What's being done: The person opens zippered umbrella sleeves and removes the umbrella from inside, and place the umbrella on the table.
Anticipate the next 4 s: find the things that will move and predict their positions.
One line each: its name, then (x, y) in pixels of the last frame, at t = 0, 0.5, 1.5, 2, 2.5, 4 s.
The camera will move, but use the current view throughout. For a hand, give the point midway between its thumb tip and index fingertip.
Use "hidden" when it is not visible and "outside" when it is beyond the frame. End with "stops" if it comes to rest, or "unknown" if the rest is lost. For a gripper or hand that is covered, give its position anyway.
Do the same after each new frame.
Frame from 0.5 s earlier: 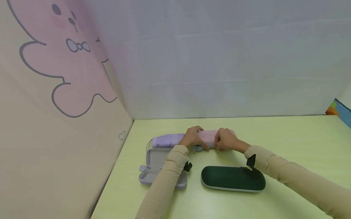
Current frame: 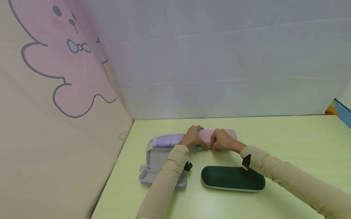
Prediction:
pink zippered umbrella case: (216, 138) (218, 139) (219, 145) stops
folded pink umbrella: hidden hidden (216, 138) (215, 139) (215, 139) (247, 130)
left hand: (205, 138) (204, 132) (205, 146) (205, 147) stops
right hand: (214, 147) (212, 134) (228, 137) (225, 137) (224, 137) (260, 127)

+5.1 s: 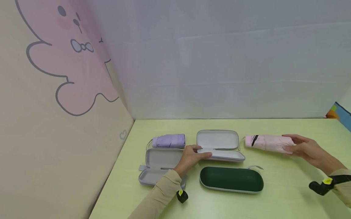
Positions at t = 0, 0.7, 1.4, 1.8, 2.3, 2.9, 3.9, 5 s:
left hand: (205, 150) (204, 151) (202, 160) (206, 173) (211, 178) stops
right hand: (282, 142) (281, 142) (283, 145) (267, 165) (255, 170) (248, 168) (260, 176) (264, 180)

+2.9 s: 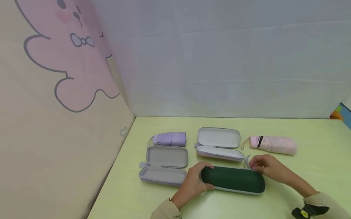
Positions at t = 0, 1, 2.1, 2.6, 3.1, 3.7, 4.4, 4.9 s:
right hand: (250, 168) (262, 177) (266, 180) (265, 181) (265, 183) (266, 185) (267, 187) (267, 189)

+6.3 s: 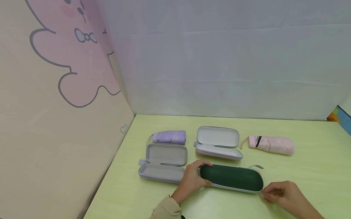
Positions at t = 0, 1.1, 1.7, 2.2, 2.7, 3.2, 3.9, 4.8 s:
right hand: (263, 196) (254, 199) (251, 199) (249, 199) (245, 199) (239, 198) (235, 198) (227, 196)

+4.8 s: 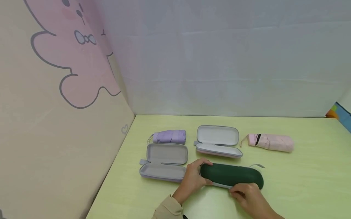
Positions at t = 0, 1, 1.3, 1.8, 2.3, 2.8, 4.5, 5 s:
dark green zippered umbrella case: (231, 176) (231, 175) (232, 175) (234, 175) (236, 176) (239, 177) (259, 196) (263, 200)
left hand: (212, 175) (214, 174) (215, 174) (216, 176) (219, 181) (224, 184) (255, 183) (253, 184)
right hand: (228, 194) (223, 192) (221, 192) (222, 194) (221, 201) (224, 205) unknown

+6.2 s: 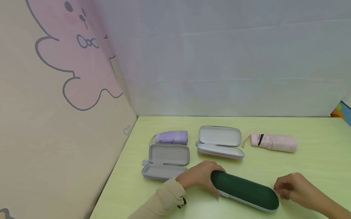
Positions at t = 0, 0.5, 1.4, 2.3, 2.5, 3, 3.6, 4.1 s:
dark green zippered umbrella case: (244, 191) (234, 182) (229, 173) stops
left hand: (223, 185) (215, 179) (210, 172) stops
right hand: (275, 193) (264, 182) (262, 176) (263, 184) (262, 185) (257, 186) (255, 187) (252, 188)

